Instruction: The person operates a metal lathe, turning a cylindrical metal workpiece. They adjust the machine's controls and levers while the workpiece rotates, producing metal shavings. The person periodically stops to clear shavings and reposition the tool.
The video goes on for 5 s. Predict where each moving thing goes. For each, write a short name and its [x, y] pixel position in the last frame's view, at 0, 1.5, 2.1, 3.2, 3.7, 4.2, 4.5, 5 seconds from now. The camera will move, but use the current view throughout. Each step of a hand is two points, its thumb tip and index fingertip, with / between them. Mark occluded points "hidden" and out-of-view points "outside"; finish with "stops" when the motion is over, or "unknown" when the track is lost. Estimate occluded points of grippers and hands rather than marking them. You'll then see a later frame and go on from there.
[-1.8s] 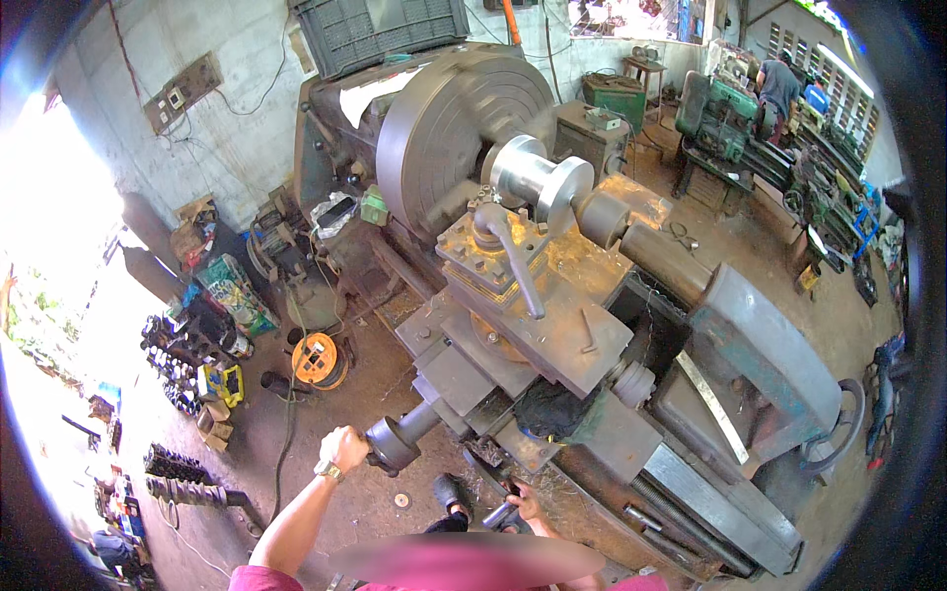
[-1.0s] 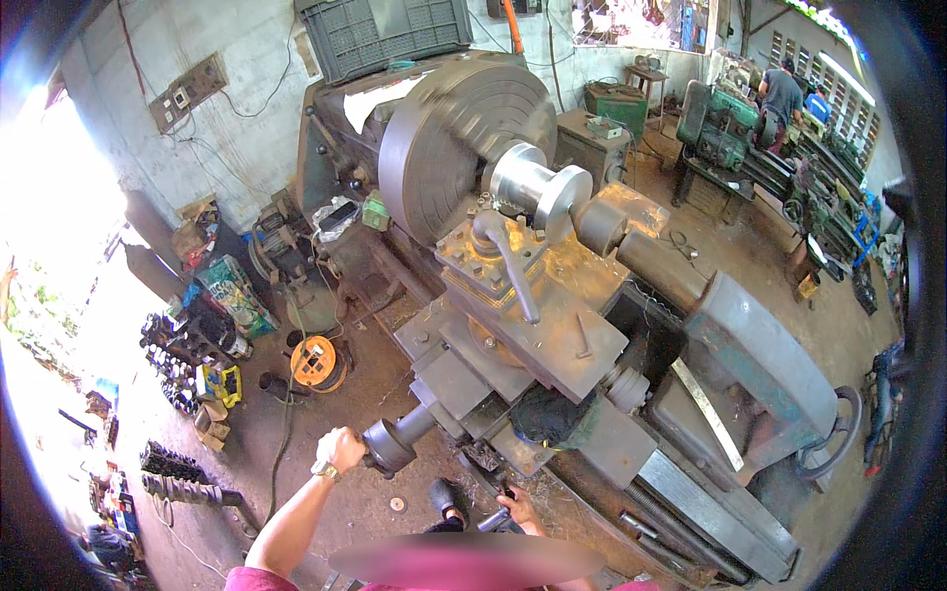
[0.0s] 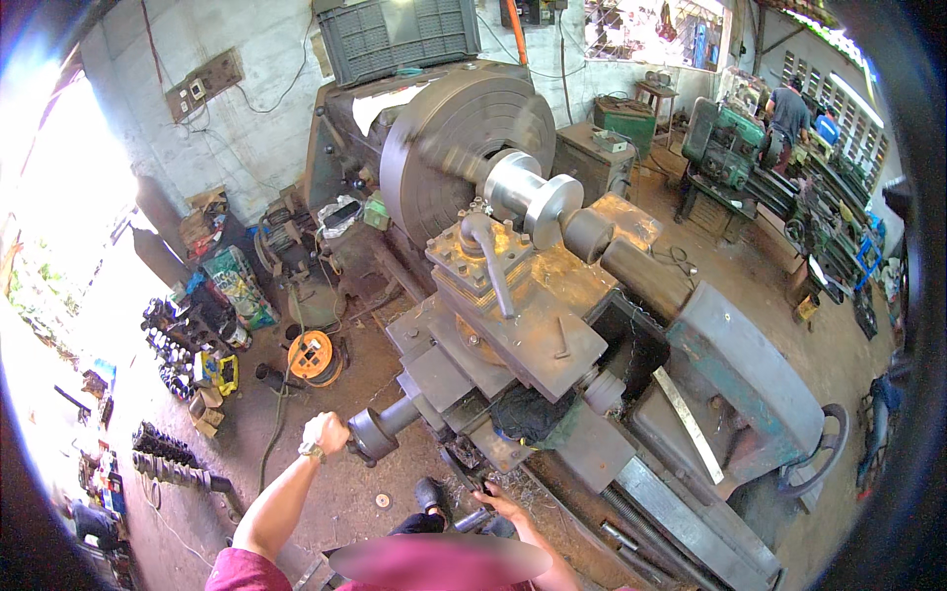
carriage handwheel with steel handle: [466, 474] [489, 484] [494, 500] [500, 500] stops
small metal feed lever: hidden [402, 410] [433, 433] [446, 435] [447, 440] [443, 436] [449, 438] [451, 440]
left hand: [344, 430]/[336, 431] [384, 412]/[387, 411] [423, 450]/[418, 447] [439, 439]/[438, 437] [441, 441]/[442, 441] [433, 436]/[431, 442] [438, 437]/[435, 446] [437, 448]/[437, 444]
right hand: [469, 494]/[473, 488] [503, 499]/[504, 498] [499, 510]/[510, 508] [505, 507]/[517, 500] [504, 506]/[515, 503] [507, 513]/[518, 502] [506, 508]/[516, 503] [502, 506]/[516, 504]

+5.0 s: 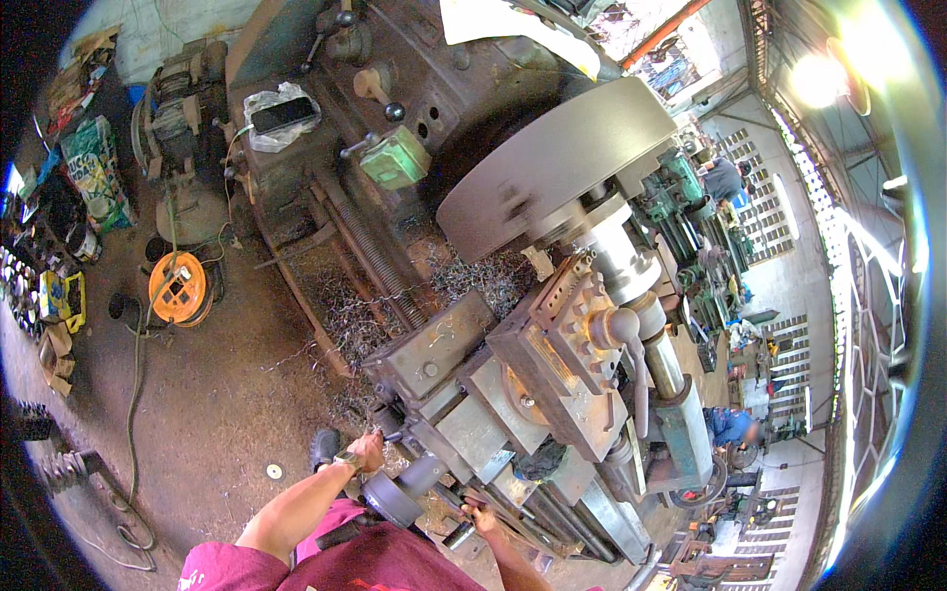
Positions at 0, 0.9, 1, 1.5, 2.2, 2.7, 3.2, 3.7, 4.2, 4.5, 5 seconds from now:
carriage handwheel with steel handle: [454, 502] [452, 501] [452, 501] [451, 501] [449, 501] [442, 494] stops
small metal feed lever: [391, 437] [391, 438] [391, 437] [390, 437] [389, 437] [377, 435] [369, 433] [355, 425] [341, 425] [342, 426] [355, 428]
left hand: [378, 449]/[376, 443] [380, 441]/[376, 446] [378, 442]/[374, 446] [378, 446]/[375, 442] [377, 444]/[375, 443] [371, 446]/[367, 440] [370, 447]/[363, 437] [354, 440]/[350, 428] [342, 441]/[337, 430] [345, 439]/[340, 428] [358, 445]/[353, 435]
right hand: [461, 507]/[462, 499] [459, 511]/[457, 501] [458, 508]/[461, 501] [462, 510]/[452, 497] [451, 509]/[454, 505] [446, 503]/[441, 495] [439, 501]/[436, 492] [430, 492]/[438, 497] [449, 513]/[451, 494] [448, 510]/[450, 494] [443, 505]/[444, 497]

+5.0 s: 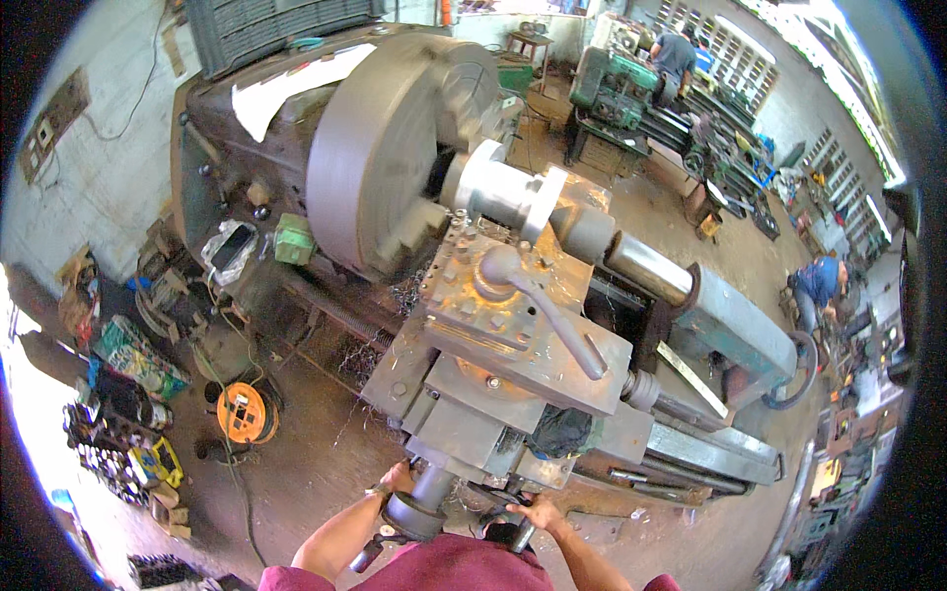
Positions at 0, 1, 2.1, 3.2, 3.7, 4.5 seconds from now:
carriage handwheel with steel handle: [500, 496] [520, 493] stops
small metal feed lever: [410, 464] [435, 458] stops
left hand: [418, 478]/[413, 471] [428, 472]/[429, 468] [432, 472]/[429, 467] [433, 474]/[430, 469] stops
right hand: [508, 508]/[516, 499] [534, 506]/[525, 497] [518, 505]/[531, 491] [528, 501]/[520, 494] [532, 498]/[516, 492] [521, 503]/[518, 498]

